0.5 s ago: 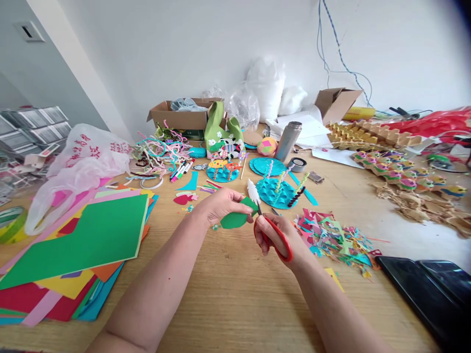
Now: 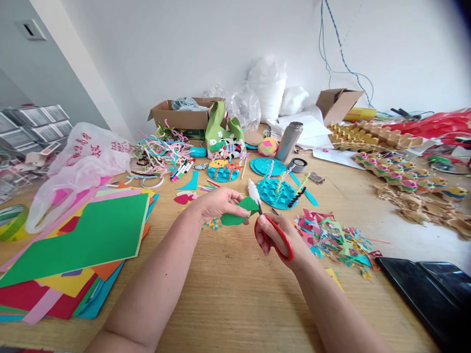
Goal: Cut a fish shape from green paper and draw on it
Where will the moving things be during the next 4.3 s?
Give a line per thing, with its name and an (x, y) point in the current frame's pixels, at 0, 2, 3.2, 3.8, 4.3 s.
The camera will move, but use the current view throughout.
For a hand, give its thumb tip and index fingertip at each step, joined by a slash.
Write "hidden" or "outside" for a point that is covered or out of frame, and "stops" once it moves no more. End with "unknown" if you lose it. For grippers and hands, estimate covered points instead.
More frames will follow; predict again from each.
small green paper cutout: (237, 214) hidden (250, 193) stops
right hand: (255, 216)/(261, 237) (262, 209)/(261, 225) (261, 210)/(259, 224) stops

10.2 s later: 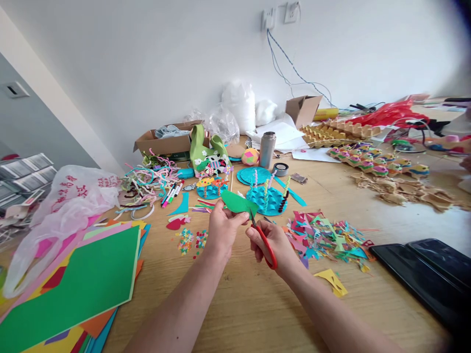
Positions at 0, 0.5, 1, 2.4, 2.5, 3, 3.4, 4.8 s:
small green paper cutout: (238, 203) (237, 204) (237, 205) (239, 205) (239, 205) (239, 206) (239, 205) (239, 233)
left hand: (251, 212)/(239, 204) (249, 212)/(237, 203) (250, 213)/(239, 205) (251, 214)/(241, 206) (251, 214)/(241, 206) (252, 214)/(241, 206) (250, 211)/(239, 204) (249, 221)/(243, 221)
right hand: (241, 232)/(256, 239) (241, 232)/(255, 239) (241, 231)/(255, 239) (242, 230)/(255, 238) (243, 230)/(255, 239) (242, 230)/(256, 238) (242, 232)/(256, 238) (250, 227)/(251, 245)

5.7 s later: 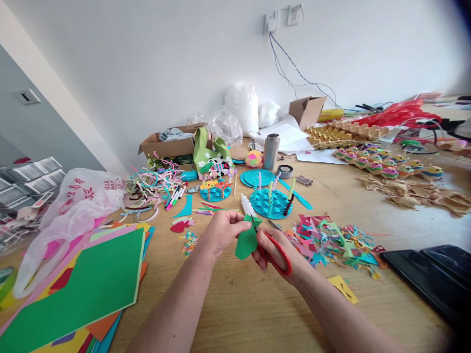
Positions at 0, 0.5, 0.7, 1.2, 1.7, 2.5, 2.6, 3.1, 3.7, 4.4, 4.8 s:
right hand: (254, 230)/(254, 248) (254, 231)/(254, 247) (255, 232)/(254, 246) (253, 232)/(254, 247) (252, 232)/(256, 246) (249, 236)/(254, 246) (248, 236)/(255, 246) (248, 235)/(256, 245) stops

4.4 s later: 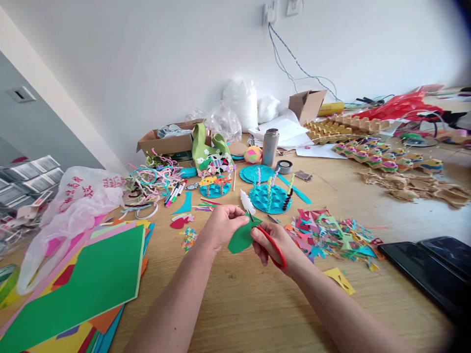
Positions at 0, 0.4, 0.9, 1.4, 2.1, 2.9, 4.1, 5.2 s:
small green paper cutout: (241, 237) (239, 236) (237, 237) (232, 238) (229, 240) (229, 239) (236, 212) (240, 206)
left hand: (251, 220)/(248, 220) (251, 218)/(247, 219) (252, 221)/(247, 221) (250, 224)/(244, 223) (247, 227)/(242, 227) (248, 227)/(242, 227) (239, 220)/(234, 207) (248, 214)/(240, 209)
right hand: (245, 233)/(255, 241) (244, 233)/(256, 243) (244, 235)/(255, 242) (244, 238)/(257, 245) (245, 239)/(257, 249) (246, 235)/(256, 250) (250, 222)/(258, 238) (250, 221)/(257, 240)

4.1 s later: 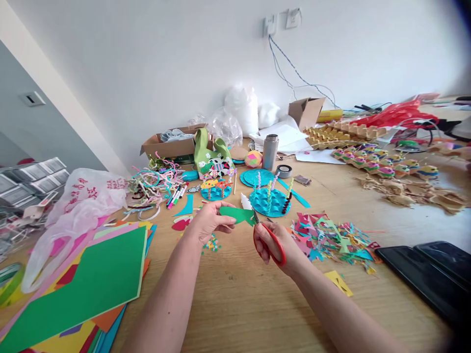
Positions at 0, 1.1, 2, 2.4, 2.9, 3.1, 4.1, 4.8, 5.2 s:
small green paper cutout: (236, 214) (240, 208) (236, 203) stops
left hand: (239, 222)/(235, 209) (248, 216)/(241, 211) (247, 215)/(240, 208) (248, 216)/(243, 208) (252, 219)/(243, 210) stops

